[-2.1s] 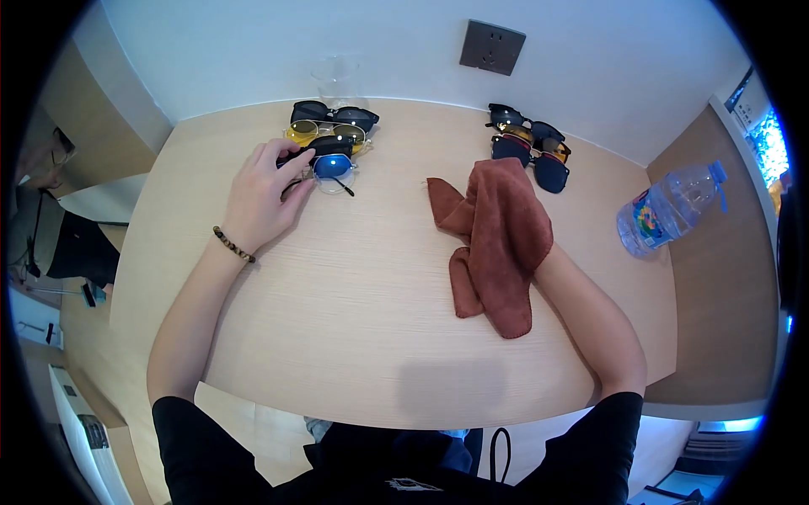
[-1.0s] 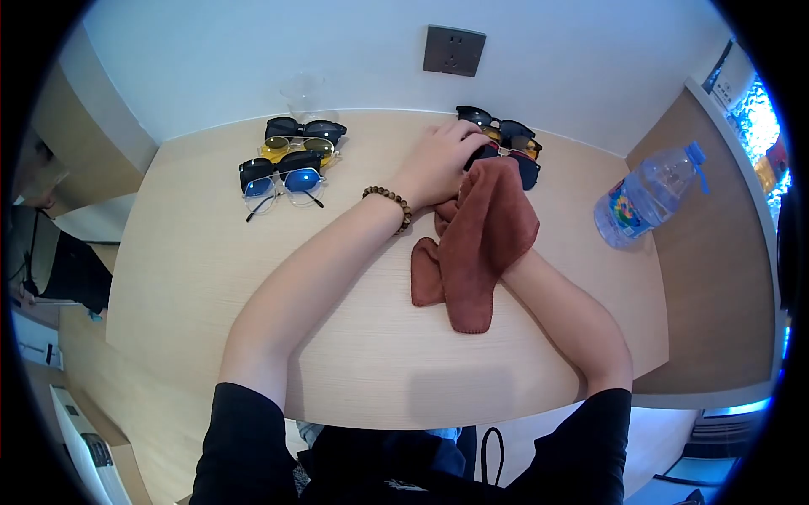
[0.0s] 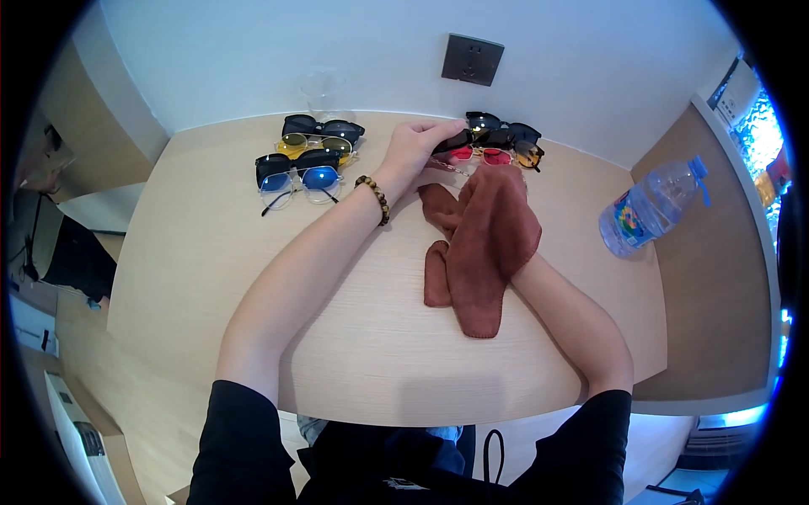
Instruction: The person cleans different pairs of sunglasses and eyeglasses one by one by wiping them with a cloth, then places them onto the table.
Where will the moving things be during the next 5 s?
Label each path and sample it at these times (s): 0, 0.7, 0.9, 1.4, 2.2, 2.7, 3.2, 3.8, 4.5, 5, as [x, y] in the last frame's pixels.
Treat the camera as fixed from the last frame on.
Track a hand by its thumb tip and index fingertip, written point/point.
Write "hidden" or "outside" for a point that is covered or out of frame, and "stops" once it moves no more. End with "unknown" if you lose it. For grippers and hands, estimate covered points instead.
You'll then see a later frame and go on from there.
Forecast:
reddish-brown cleaning cloth: [485, 244] [475, 233] [475, 239] [474, 245] [474, 253] [467, 279] [478, 265] [461, 267] [455, 287] [445, 281]
black sunglasses with gold chain temples: [473, 138] [453, 125] [420, 148] [402, 218] [383, 221] [388, 247] [390, 244] [396, 237] [383, 209] [390, 225]
left hand: [458, 119]/[460, 139] [426, 132]/[435, 121] [414, 158]/[412, 135] [363, 203]/[371, 176] [332, 163]/[341, 160] [348, 179]/[356, 172] [345, 176]/[353, 168] [360, 173]/[365, 173] [330, 157]/[338, 151] [342, 164]/[349, 159]
right hand: [462, 192]/[472, 203] [449, 200]/[447, 180] [441, 208]/[444, 192] [444, 193]/[450, 182] [440, 224]/[436, 206] [429, 262]/[422, 260] [422, 225]/[422, 207] [450, 171]/[424, 159] [431, 216]/[417, 193] [435, 187]/[415, 199]

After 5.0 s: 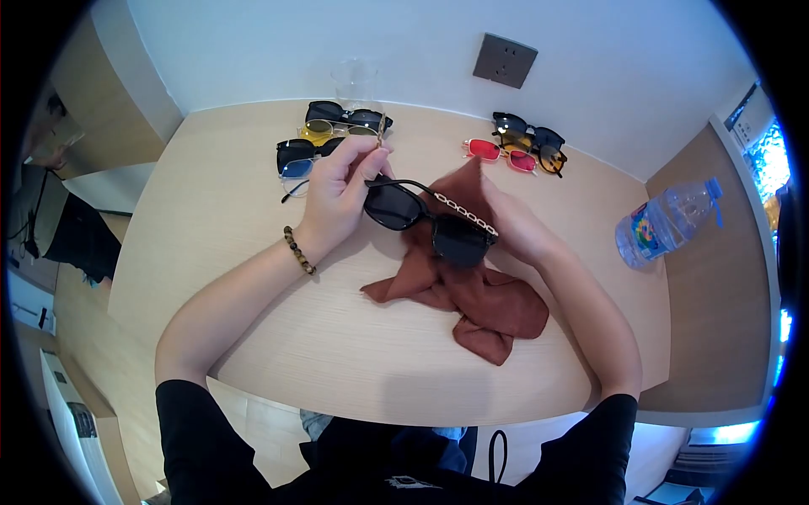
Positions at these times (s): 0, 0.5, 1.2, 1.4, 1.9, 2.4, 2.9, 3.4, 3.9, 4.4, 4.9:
reddish-brown cleaning cloth: [470, 280] [455, 289] [452, 237] [452, 245] [445, 274] [464, 195] [475, 216] [472, 281] [495, 284] [459, 295] [469, 299]
black sunglasses with gold chain temples: [429, 221] [429, 223] [384, 202] [387, 206] [391, 211] [410, 195] [411, 198] [434, 225] [433, 251] [433, 241] [448, 292]
left hand: [377, 154]/[384, 150] [383, 159]/[390, 156] [380, 154]/[384, 154] [385, 158]/[387, 154] [392, 167]/[395, 162] [381, 149]/[380, 154] [380, 150]/[380, 157] [384, 163]/[382, 162] [401, 180]/[399, 179] [407, 182]/[419, 182] [417, 211]/[440, 190]
right hand: [467, 186]/[445, 195] [475, 175]/[456, 182] [489, 174]/[474, 180] [470, 203]/[465, 208] [447, 243]/[434, 242] [495, 174]/[481, 161] [529, 172]/[505, 174] [463, 224]/[460, 224] [454, 274]/[471, 274] [444, 225]/[424, 226] [425, 234]/[409, 223]

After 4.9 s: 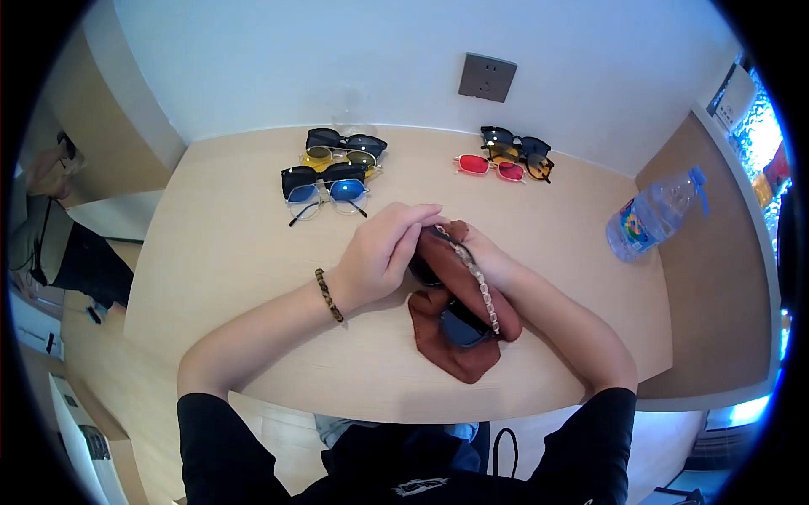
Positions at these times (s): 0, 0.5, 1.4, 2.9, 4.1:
reddish-brown cleaning cloth: [468, 303] [458, 257] [436, 265] [460, 269] [450, 269]
black sunglasses with gold chain temples: [447, 298] [450, 222] [418, 222] [438, 228] [428, 210]
left hand: [414, 228]/[434, 207] [436, 271]/[444, 213] [400, 209]/[410, 194] [425, 250]/[449, 225] [419, 234]/[414, 189]
right hand: [424, 247]/[409, 238] [474, 214]/[479, 190] [460, 218]/[470, 224] [483, 194]/[467, 190] [468, 206]/[458, 201]

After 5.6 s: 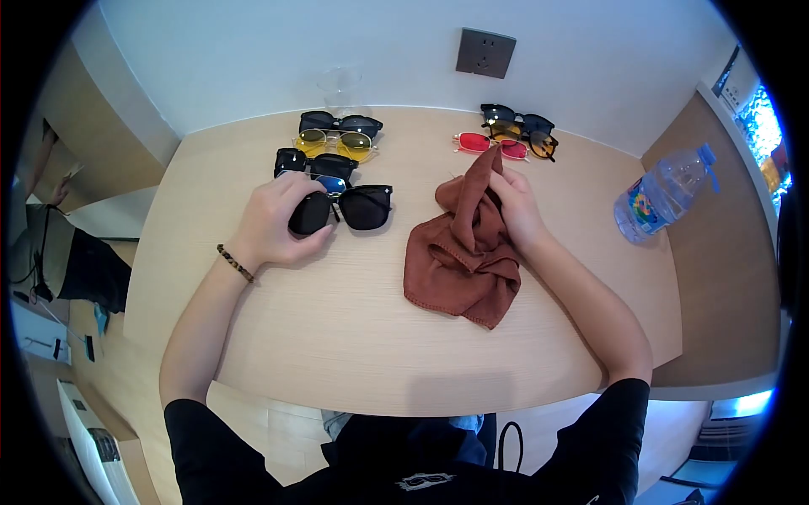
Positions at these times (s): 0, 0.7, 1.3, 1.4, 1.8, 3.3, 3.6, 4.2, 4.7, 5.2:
reddish-brown cleaning cloth: [464, 250] [464, 250] [464, 249] [463, 249] hidden [450, 225] [479, 225] [476, 223] [482, 214] [476, 221]
black sunglasses with gold chain temples: [339, 208] [257, 182] [310, 218] [311, 217] [319, 205] [303, 211] stops
red-lens sunglasses with thin metal frame: [493, 145] [493, 145] [493, 145] [493, 145] [493, 145] [493, 145] [493, 145] [479, 145] [407, 124] [402, 145]
left hand: [321, 227]/[321, 194] [232, 184]/[265, 177] [298, 216]/[297, 205] [303, 214]/[300, 205] [305, 206]/[306, 190] [522, 108]/[497, 126] [542, 126]/[535, 140] [475, 159]/[470, 140] [417, 149]/[411, 138] [429, 175]/[417, 163]

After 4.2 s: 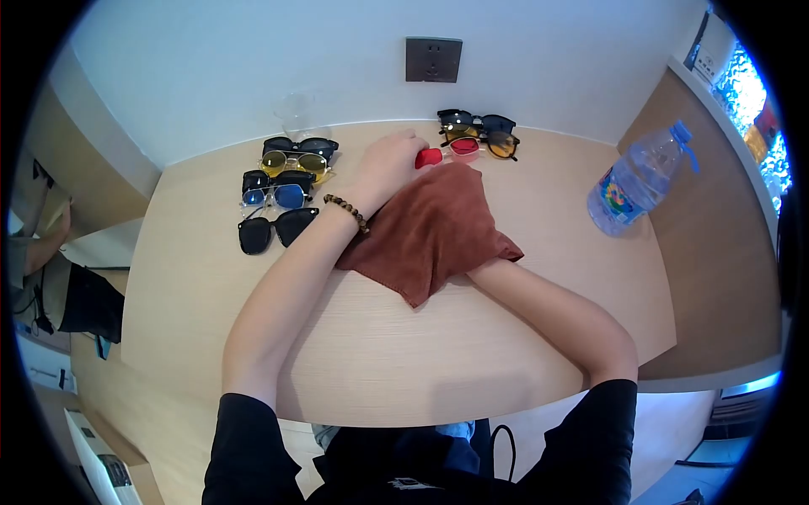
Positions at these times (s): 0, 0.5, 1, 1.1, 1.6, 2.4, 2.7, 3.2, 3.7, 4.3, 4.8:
reddish-brown cleaning cloth: [434, 232] [438, 224] [426, 232] [432, 237] [443, 219] [431, 232] [448, 215] [444, 219] [449, 225] stops
red-lens sunglasses with thin metal frame: [446, 151] [368, 139] [363, 161] [382, 175] [373, 164] [371, 171] [371, 166] [399, 187] [408, 194] [399, 184] [394, 185]
left hand: [430, 168]/[425, 149] [361, 166]/[358, 156] [373, 191]/[363, 180] [390, 209]/[376, 193] [370, 197]/[373, 176] [384, 204]/[374, 184] [376, 200]/[376, 175] [375, 203]/[401, 194] [382, 204]/[406, 208] [361, 176]/[380, 182] [367, 180]/[377, 190]
right hand: [411, 231]/[421, 219] [419, 219]/[433, 211] [388, 228]/[402, 216] [386, 229]/[394, 209] [395, 225]/[414, 212] [384, 229]/[397, 218] [407, 222]/[416, 203] [402, 239]/[403, 215] [435, 171]/[414, 180] [433, 173]/[418, 192] [423, 242]/[419, 192]

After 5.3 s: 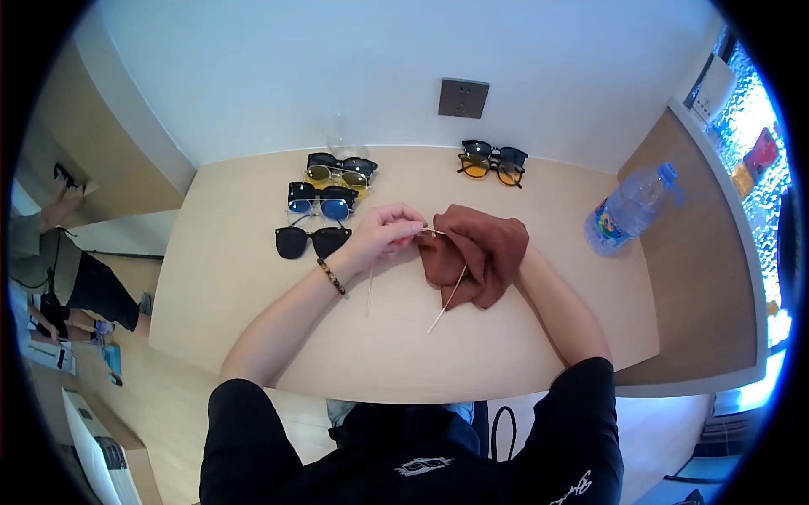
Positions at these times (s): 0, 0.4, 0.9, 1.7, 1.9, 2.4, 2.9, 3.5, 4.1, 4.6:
red-lens sunglasses with thin metal frame: [430, 231] [456, 188] [453, 204] [462, 236] [456, 235] [467, 240] [446, 219] [428, 222] [432, 225] [405, 213]
left hand: [417, 223]/[422, 227] [410, 211]/[414, 202] [430, 249]/[427, 236] [443, 283]/[438, 284] [442, 282]/[441, 280] [444, 281]/[440, 281] [404, 240]/[425, 214] [418, 232]/[416, 201] [418, 227]/[417, 208] [401, 208]/[407, 201]
right hand: [455, 271]/[454, 229] [457, 237]/[467, 200] [431, 240]/[449, 229] [444, 236]/[455, 223] [447, 243]/[466, 234] [458, 221]/[461, 212] [471, 218]/[468, 216] [452, 215]/[455, 212] [458, 218]/[458, 217] [425, 228]/[431, 230]

